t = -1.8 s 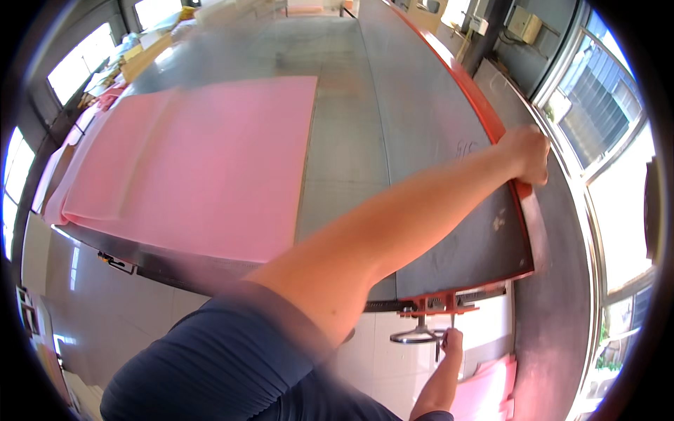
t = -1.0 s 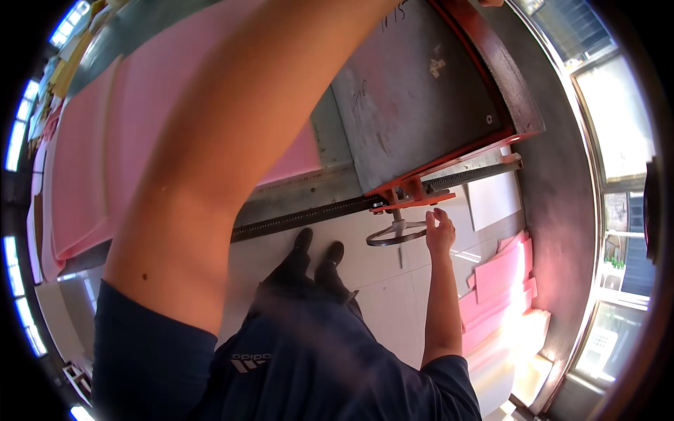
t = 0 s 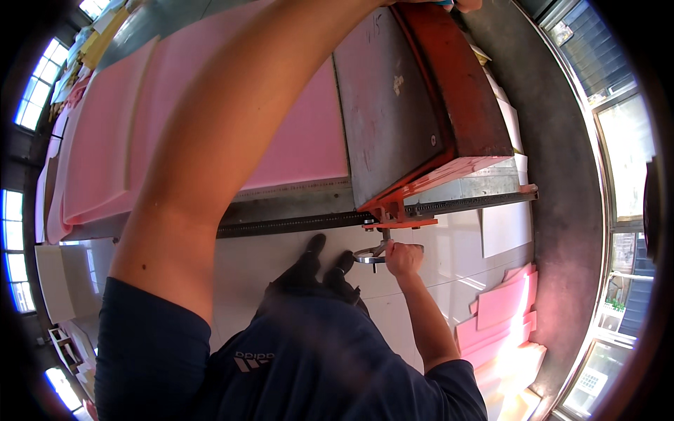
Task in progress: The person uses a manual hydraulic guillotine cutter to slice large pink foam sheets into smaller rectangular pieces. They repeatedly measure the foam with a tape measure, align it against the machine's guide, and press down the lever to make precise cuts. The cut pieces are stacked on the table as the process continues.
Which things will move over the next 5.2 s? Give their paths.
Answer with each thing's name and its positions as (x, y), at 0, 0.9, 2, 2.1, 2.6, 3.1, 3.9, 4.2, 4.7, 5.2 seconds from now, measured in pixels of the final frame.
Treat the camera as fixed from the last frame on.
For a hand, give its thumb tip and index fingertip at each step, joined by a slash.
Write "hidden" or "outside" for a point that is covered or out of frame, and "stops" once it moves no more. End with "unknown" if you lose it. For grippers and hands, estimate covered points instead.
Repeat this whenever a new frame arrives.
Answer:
grey and red metal guide fence: (405, 84) (388, 78) (369, 19) (375, 20) (417, 92) (415, 93) (408, 99) (403, 104) (404, 103) (377, 26)
blue tape measure: (448, 5) outside hidden hidden hidden hidden hidden hidden hidden (314, 65)
left hand: (472, 5)/outside (471, 19)/(463, 1) (483, 18)/(470, 8) (489, 22)/(472, 10) (459, 12)/(458, 4) (459, 13)/(456, 9) (459, 16)/(453, 10) (461, 16)/(455, 14) (460, 19)/(454, 16) (331, 87)/(328, 62)
right hand: (391, 241)/(396, 251) (384, 247)/(388, 256) (421, 231)/(425, 248) (419, 232)/(423, 247) (413, 236)/(415, 248) (411, 236)/(413, 246) (404, 236)/(409, 245) (389, 207)/(394, 214) (395, 194)/(398, 202) (442, 214)/(439, 216)

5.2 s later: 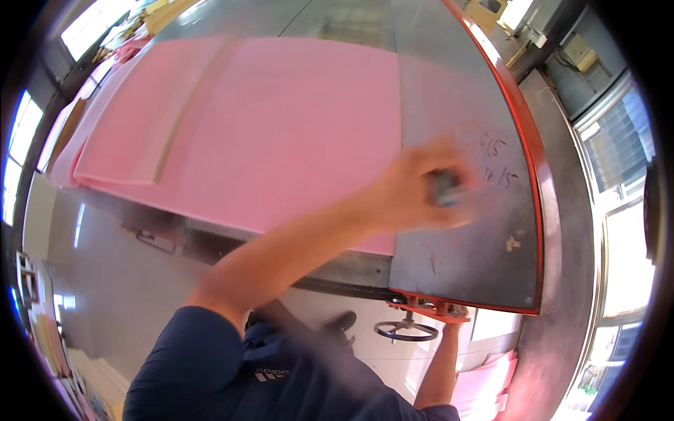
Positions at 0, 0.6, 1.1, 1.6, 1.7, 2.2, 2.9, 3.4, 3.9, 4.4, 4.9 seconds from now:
blue tape measure: (444, 187) (147, 255) (133, 224) (112, 191) (120, 194) (111, 184) (123, 198) (156, 204) (173, 198) (177, 191) hidden
large folded pink foam sheet: (247, 132) (247, 132) (247, 132) (225, 133) (233, 140) (223, 147) (233, 145) (236, 133) (236, 124) (259, 138) (239, 120)
sliding steel cutting table: (300, 21) (300, 21) (300, 21) (300, 21) (300, 21) (300, 21) (300, 21) (251, 24) (264, 6) (298, 28) (274, 4)
left hand: (454, 215)/(457, 190) (144, 240)/(144, 238) (118, 209)/(127, 212) (115, 175)/(111, 184) (117, 180)/(113, 189) (112, 170)/(113, 175) (120, 184)/(124, 186) (159, 195)/(161, 192) (180, 197)/(180, 185) (184, 190)/(184, 177) (181, 200)/(182, 191)
right hand: (456, 300)/(452, 301) (262, 243)/(263, 253) (251, 227)/(245, 237) (262, 225)/(260, 229) (260, 224)/(259, 228) (260, 221)/(254, 227) (257, 219)/(253, 229) (255, 215)/(271, 210) stops

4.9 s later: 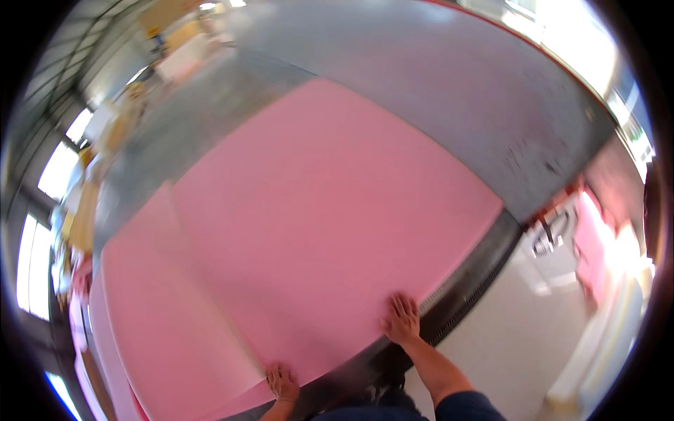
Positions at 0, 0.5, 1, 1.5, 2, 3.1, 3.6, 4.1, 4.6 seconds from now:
large folded pink foam sheet: (253, 258) (247, 274) (263, 283) (285, 287) (251, 275) (244, 262) stops
sliding steel cutting table: (195, 116) (158, 179) (178, 199) (222, 188) (186, 186) (185, 133) stops
left hand: (293, 373)/(284, 364) (303, 368)/(297, 359) (299, 368)/(291, 360) (295, 367)/(285, 360) (299, 360)/(288, 354) (340, 328)/(332, 324) (422, 304)/(418, 302) (242, 193)/(248, 198) (331, 261)/(335, 266)
right hand: (384, 319)/(390, 300) (395, 311)/(400, 290) (391, 308)/(396, 288) (385, 306)/(390, 287) (383, 296)/(386, 276) (369, 306)/(365, 296) (415, 304)/(416, 299) (471, 329)/(472, 329) (366, 295)/(366, 300)

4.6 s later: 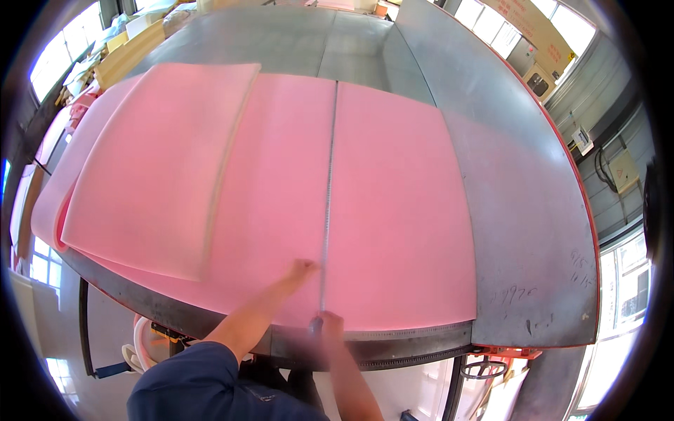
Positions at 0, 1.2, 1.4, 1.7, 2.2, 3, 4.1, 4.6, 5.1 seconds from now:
blue tape measure: (316, 326) (305, 355) (303, 353) (305, 355) (288, 326) (317, 319) (225, 215) stops
large folded pink foam sheet: (247, 189) (247, 189) (247, 189) (247, 189) (247, 189) (247, 189) (242, 178) (245, 185) (268, 169)
sliding steel cutting table: (311, 51) (311, 51) (311, 51) (311, 51) (311, 51) (311, 51) (244, 318) (246, 314) (314, 21)
left hand: (322, 265)/(320, 271) (318, 255)/(311, 258) (317, 253)/(310, 256) (319, 255)/(312, 257) (308, 227)/(313, 232) (221, 267)/(218, 255) (225, 289)/(225, 268) (226, 279)/(224, 258) (225, 257)/(224, 237)
right hand: (319, 314)/(314, 317) (311, 342)/(306, 345) (309, 342)/(305, 343) (310, 342)/(306, 344) (295, 311)/(286, 313) (308, 316)/(320, 313) (326, 308)/(344, 293) (328, 300)/(345, 284) unknown

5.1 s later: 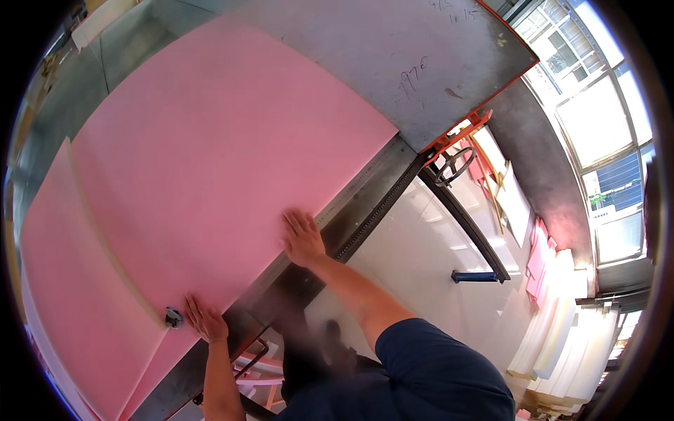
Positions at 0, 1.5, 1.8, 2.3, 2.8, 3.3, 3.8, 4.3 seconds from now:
large folded pink foam sheet: (168, 210) (113, 222) (112, 203) (132, 177) (147, 165) (179, 144) (200, 144) (216, 138)
sliding steel cutting table: (111, 63) (42, 112) (57, 89) (103, 43) (130, 36) (185, 31) (277, 200) (281, 191)
left hand: (209, 307)/(193, 294) (193, 301)/(173, 291) (186, 284)/(168, 273) (200, 267)/(183, 256) (206, 242)/(191, 229) (228, 214)/(216, 201) (240, 196)/(231, 182) (279, 234)/(268, 227)

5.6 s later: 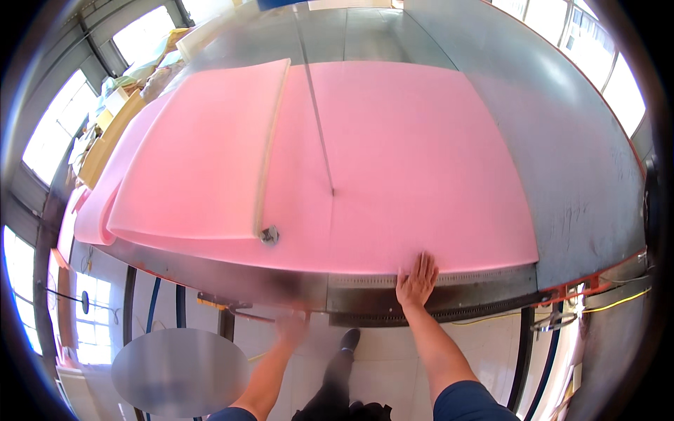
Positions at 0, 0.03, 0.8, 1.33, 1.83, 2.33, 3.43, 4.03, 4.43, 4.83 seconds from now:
large folded pink foam sheet: (295, 158) (292, 158) (276, 142) (279, 156) (274, 157) (241, 169) (241, 169) (241, 169) hidden hidden
rectangular pink foam piece: hidden hidden hidden hidden hidden (411, 139) (405, 110) hidden hidden hidden
sliding steel cutting table: (342, 40) (340, 39) (295, 19) (297, 21) (285, 25) (299, 20) (287, 20) hidden hidden hidden
left hand: (304, 329)/(298, 327) (304, 331)/(298, 328) (316, 327)/(307, 317) (319, 330)/(309, 324) (322, 327)/(316, 320) (321, 331)/(313, 324) (288, 268)/(288, 269) (349, 211)/(379, 206) unknown
right hand: (403, 270)/(422, 254) (403, 271)/(421, 254) (396, 262)/(413, 246) (402, 262)/(418, 245) (403, 260)/(420, 242) (400, 267)/(418, 248) (452, 109)/(464, 112) unknown

